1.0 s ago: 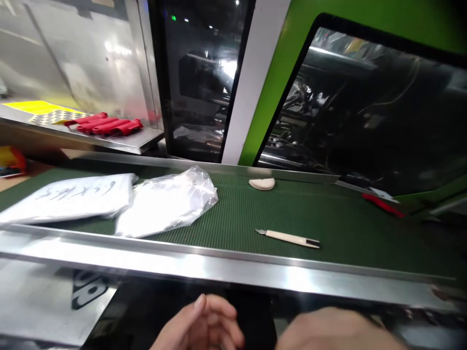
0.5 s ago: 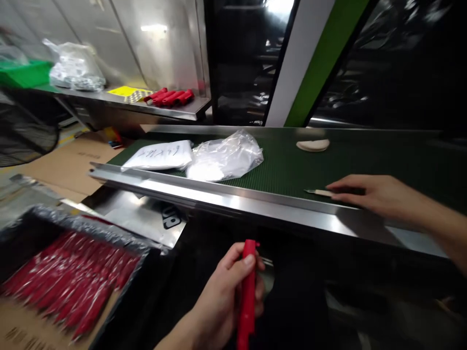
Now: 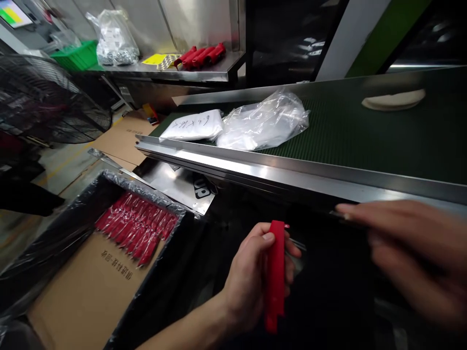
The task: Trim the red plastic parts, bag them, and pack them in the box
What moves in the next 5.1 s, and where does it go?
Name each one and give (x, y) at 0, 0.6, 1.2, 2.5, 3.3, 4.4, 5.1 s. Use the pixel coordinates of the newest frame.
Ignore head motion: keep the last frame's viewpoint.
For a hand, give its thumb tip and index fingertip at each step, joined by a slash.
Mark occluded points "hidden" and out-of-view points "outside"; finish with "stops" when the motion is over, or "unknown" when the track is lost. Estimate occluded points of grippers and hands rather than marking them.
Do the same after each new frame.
craft knife with cream handle: (366, 200) (325, 240) (343, 245) (341, 273) hidden (350, 251) (344, 259)
long red plastic part: (275, 276) (277, 286) (279, 291) (272, 282) (267, 258) (280, 290) (272, 292)
left hand: (272, 232)/(284, 234) (275, 241)/(290, 249) (276, 245)/(291, 254) (268, 234)/(282, 240) (277, 223)/(276, 220) (316, 284)/(294, 262) (287, 268)/(298, 260)

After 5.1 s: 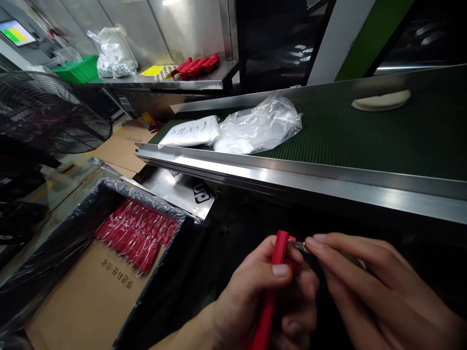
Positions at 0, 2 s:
craft knife with cream handle: (347, 260) (341, 242)
long red plastic part: (270, 292) (262, 300)
left hand: (284, 268)/(294, 259) (273, 260)/(288, 275)
right hand: (334, 272)/(308, 249) (341, 256)/(341, 233)

